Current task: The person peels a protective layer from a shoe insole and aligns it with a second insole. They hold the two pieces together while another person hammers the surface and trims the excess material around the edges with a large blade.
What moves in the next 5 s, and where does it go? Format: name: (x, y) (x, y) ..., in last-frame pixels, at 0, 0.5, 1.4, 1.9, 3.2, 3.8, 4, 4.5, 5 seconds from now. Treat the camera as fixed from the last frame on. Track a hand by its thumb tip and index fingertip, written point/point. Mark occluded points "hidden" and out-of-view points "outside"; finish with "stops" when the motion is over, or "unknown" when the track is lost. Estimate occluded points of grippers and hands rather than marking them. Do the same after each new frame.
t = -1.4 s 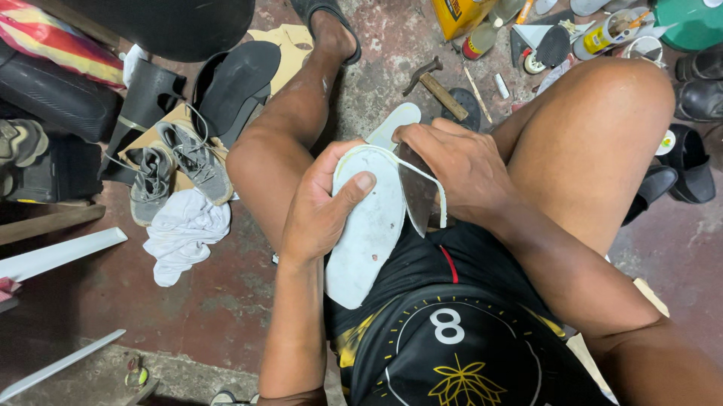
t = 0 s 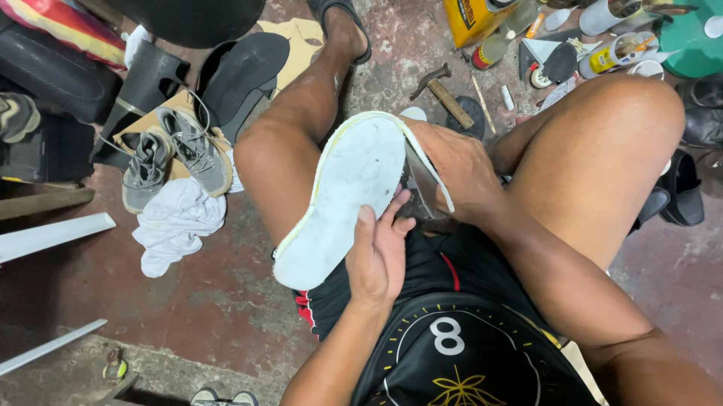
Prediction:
stacked white insoles: (342, 197) (307, 172) (314, 169) (322, 166) (313, 168) (313, 168) (313, 164) (300, 162) (297, 152)
large dark-bladed knife: (420, 180) (412, 196) (400, 188) (413, 180) (420, 166) (428, 177) (419, 184) (419, 190) (420, 192)
left hand: (361, 210)/(380, 182) (336, 193)/(333, 157) (342, 157)/(352, 136) (350, 163)/(362, 147) (361, 164)/(367, 143) (370, 172)/(371, 148) (371, 167)/(361, 141) (369, 171)/(361, 143) (363, 176)/(368, 150)
right hand: (407, 167)/(398, 117) (400, 164)/(394, 116) (377, 164)/(400, 101) (394, 142)/(407, 93) (381, 166)/(410, 89) (389, 174)/(414, 99) (387, 168)/(408, 105) (395, 168)/(403, 114) (397, 175)/(399, 123)

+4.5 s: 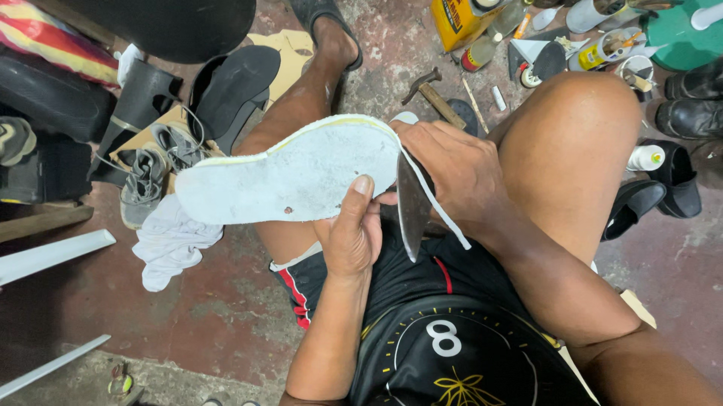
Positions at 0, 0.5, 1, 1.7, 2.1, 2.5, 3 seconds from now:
stacked white insoles: (294, 177) (291, 168) (291, 162) (311, 163) (319, 159) (304, 155) (259, 168)
large dark-bladed knife: (411, 203) (413, 205) (410, 207) (406, 220) (410, 210) (413, 216) (435, 209)
right hand: (388, 182)/(393, 130) (389, 188)/(389, 139) (386, 188)/(387, 135) (385, 194)/(381, 151) (389, 194)/(383, 150) (396, 184)/(389, 146) (430, 198)/(401, 157)

